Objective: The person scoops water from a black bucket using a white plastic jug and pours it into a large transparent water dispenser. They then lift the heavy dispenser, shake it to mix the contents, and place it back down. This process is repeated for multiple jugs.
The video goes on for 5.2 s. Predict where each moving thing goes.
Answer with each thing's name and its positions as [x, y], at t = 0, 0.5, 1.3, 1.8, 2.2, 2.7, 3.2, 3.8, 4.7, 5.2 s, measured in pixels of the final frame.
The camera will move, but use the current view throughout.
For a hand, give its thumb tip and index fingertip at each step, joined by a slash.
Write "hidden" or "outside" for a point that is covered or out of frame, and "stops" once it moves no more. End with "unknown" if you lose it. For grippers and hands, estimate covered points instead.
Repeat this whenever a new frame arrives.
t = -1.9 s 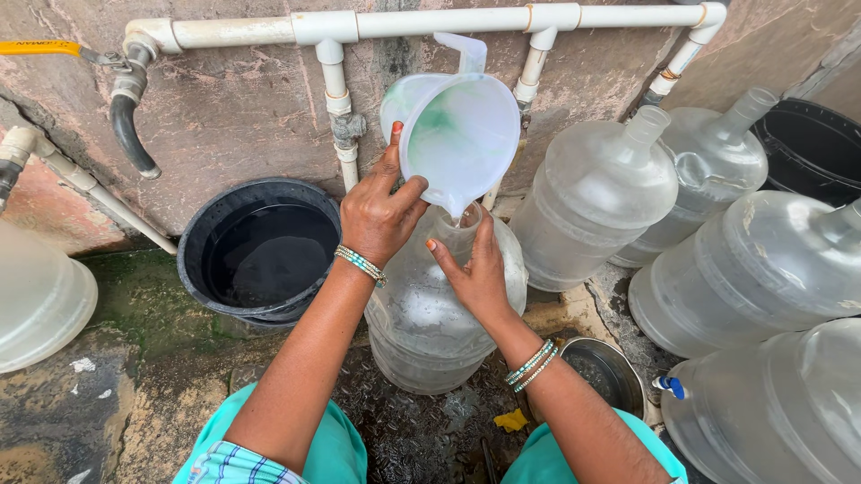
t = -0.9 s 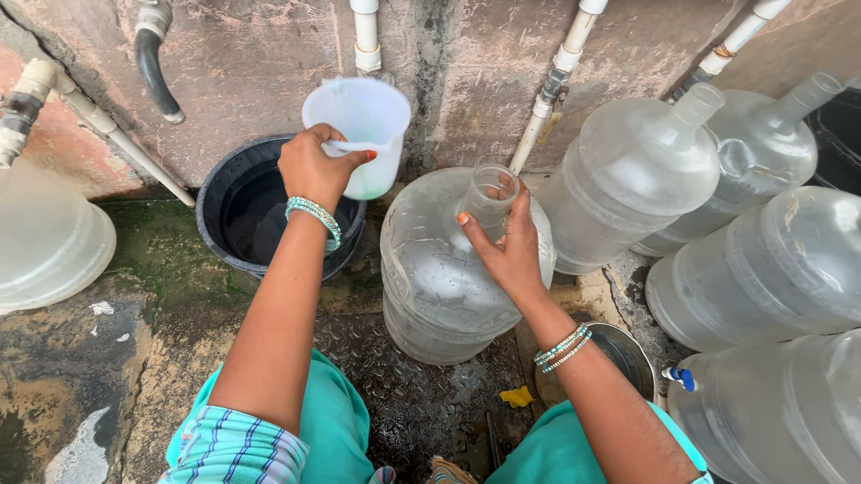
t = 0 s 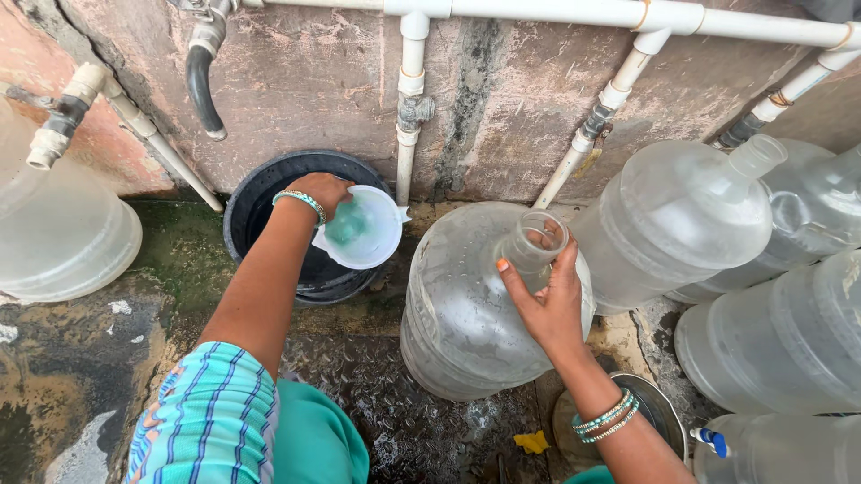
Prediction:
white plastic jug: [361, 227] [364, 232] [381, 270] stops
large transparent water dispenser bottle: [490, 302] [495, 305] [847, 202] [534, 317] [647, 223] [567, 299] [596, 281] [593, 273] [625, 308] [662, 278]
left hand: [344, 200]/[360, 185] [364, 214]/[379, 188] [414, 150]/[426, 150] [456, 211]/[439, 201] [504, 244]/[477, 106] [489, 230]/[444, 196] [509, 229]/[490, 169] [487, 224]/[458, 160] [558, 224]/[505, 192] [502, 193]/[471, 170]
right hand: [502, 263]/[547, 221] [496, 264]/[548, 224] outside [726, 361]/[687, 391] [836, 375]/[795, 348] [765, 397]/[730, 385] [779, 383]/[745, 374] [790, 387]/[749, 374] [826, 418]/[785, 413] outside

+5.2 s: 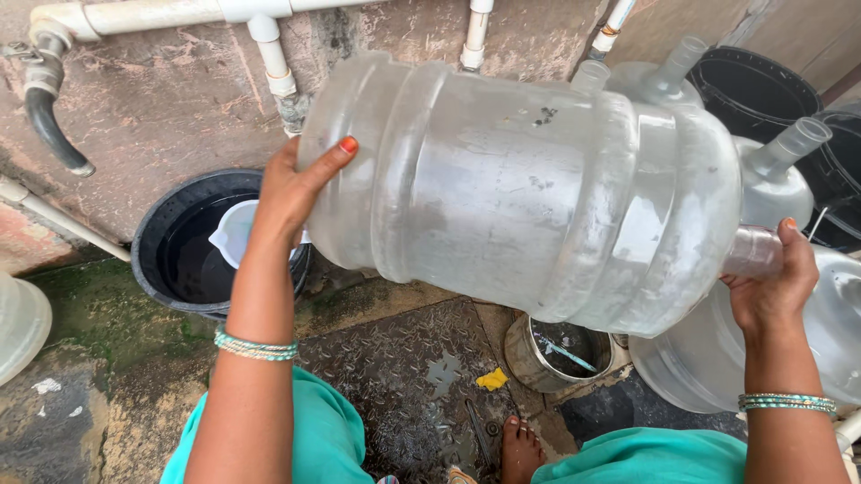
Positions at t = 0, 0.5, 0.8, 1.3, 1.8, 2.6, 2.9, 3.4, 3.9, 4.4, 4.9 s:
large transparent water dispenser bottle: [522, 195] [501, 209] [483, 199] [533, 198] [478, 257] [469, 271] [463, 241] [457, 255] [453, 252] [472, 216] [459, 251]
left hand: [353, 149]/[332, 139] [355, 174]/[337, 153] [352, 159]/[315, 126] [417, 179]/[363, 99] [377, 187]/[330, 193] [358, 202]/[315, 211] [352, 193]/[313, 185] [350, 195]/[315, 198] [334, 182]/[308, 196] [296, 145]/[293, 167] [350, 198]/[311, 206]
right hand: [789, 230]/[757, 226] [722, 225]/[696, 227] [657, 246]/[632, 246] [685, 251]/[657, 252] [660, 272]/[638, 290] [647, 270]/[628, 283] [650, 257]/[632, 268] [657, 260]/[641, 273] [644, 258]/[622, 279] [686, 241]/[655, 242] [646, 265]/[623, 288]

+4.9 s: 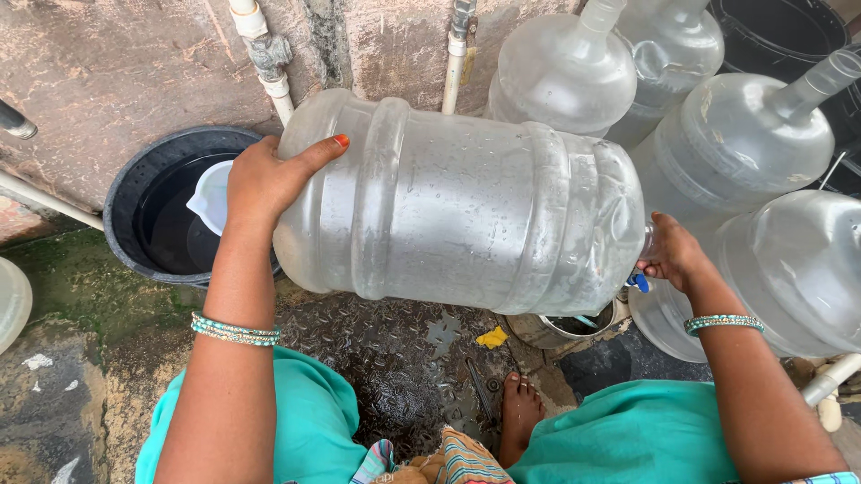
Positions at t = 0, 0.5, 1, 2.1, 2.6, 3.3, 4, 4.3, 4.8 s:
large transparent water dispenser bottle: [460, 206] [451, 214] [448, 216] [472, 143] [458, 224] [472, 199] [453, 225] [450, 191] [443, 203]
left hand: [340, 149]/[297, 161] [335, 151]/[291, 168] [332, 151]/[287, 169] [303, 121]/[276, 66] [328, 155]/[305, 158] [333, 146]/[310, 147] [332, 150]/[296, 177] [314, 136]/[284, 141] [309, 136]/[279, 156]
right hand: [655, 214]/[630, 238] [645, 217]/[625, 242] [641, 215]/[620, 245] [703, 183]/[669, 184] [652, 211]/[629, 232] [692, 184]/[663, 207] [668, 202]/[627, 239] [670, 193]/[626, 229] [652, 201]/[625, 231]

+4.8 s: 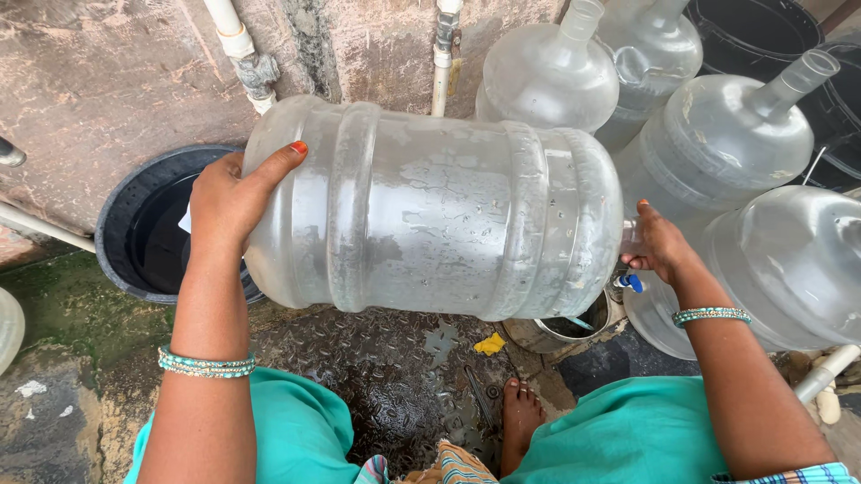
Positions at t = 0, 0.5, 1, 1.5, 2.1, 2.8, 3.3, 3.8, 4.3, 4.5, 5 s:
large transparent water dispenser bottle: [435, 212] [438, 213] [452, 208] [452, 210] [473, 213] [459, 207] [421, 219] [435, 217] [433, 224] [431, 226] [434, 217]
left hand: [298, 152]/[270, 173] [243, 116]/[260, 176] [308, 157]/[285, 172] [305, 161]/[279, 177] [310, 145]/[299, 155] [296, 127]/[309, 133] [283, 148]/[293, 153] [298, 152]/[303, 156] [299, 152]/[292, 170] [315, 152]/[273, 167] [317, 155]/[279, 161]
right hand: [642, 202]/[617, 232] [638, 201]/[617, 228] [650, 198]/[629, 226] [658, 198]/[635, 227] [692, 216]/[670, 234] [726, 198]/[694, 229] [638, 190]/[619, 219] [628, 203]/[611, 228] [617, 207]/[602, 237] [614, 209]/[599, 243] [623, 206]/[609, 231]

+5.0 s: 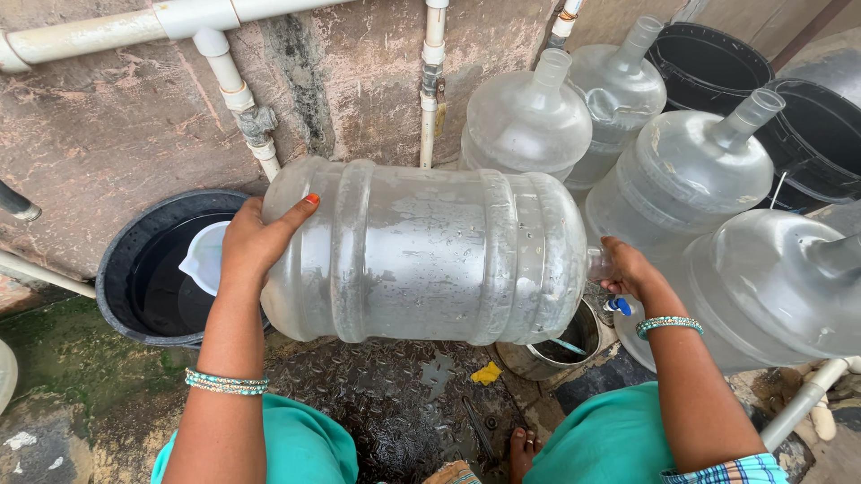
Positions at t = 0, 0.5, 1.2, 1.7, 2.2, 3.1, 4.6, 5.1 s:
large transparent water dispenser bottle: [425, 254] [424, 276] [425, 270] [432, 223] [436, 247] [436, 263] stops
left hand: [314, 203]/[277, 208] [322, 214]/[278, 233] [319, 205]/[295, 219] [306, 195]/[283, 184] [324, 206]/[298, 206] [335, 207]/[305, 218] [322, 207]/[291, 215] [326, 209]/[297, 217]
right hand: [603, 237]/[592, 261] [605, 246]/[594, 274] [606, 241]/[592, 268] [624, 227]/[604, 242] [616, 239]/[601, 258] [613, 249]/[602, 272] [603, 248]/[591, 267] [606, 248]/[596, 267]

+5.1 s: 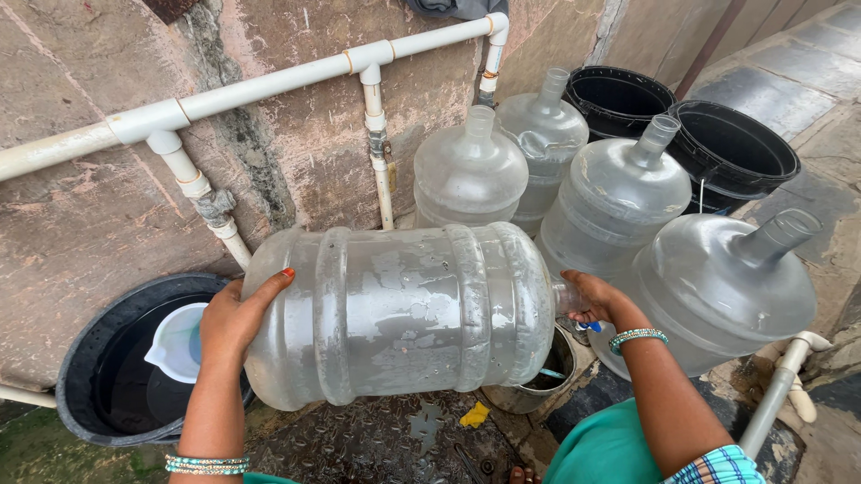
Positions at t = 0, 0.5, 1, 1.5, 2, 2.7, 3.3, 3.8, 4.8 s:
left hand: [288, 279]/[262, 291] [287, 279]/[261, 292] [279, 277]/[253, 288] [286, 277]/[260, 289] [288, 277]/[261, 295] [273, 268]/[240, 283] [293, 277]/[251, 297] [291, 279]/[251, 303] [290, 284]/[254, 304]
right hand: [563, 272]/[559, 292] [565, 272]/[562, 293] [562, 267]/[560, 299] [568, 269]/[568, 298] [568, 277]/[568, 310] [567, 265]/[561, 288] [565, 276]/[560, 303] stops

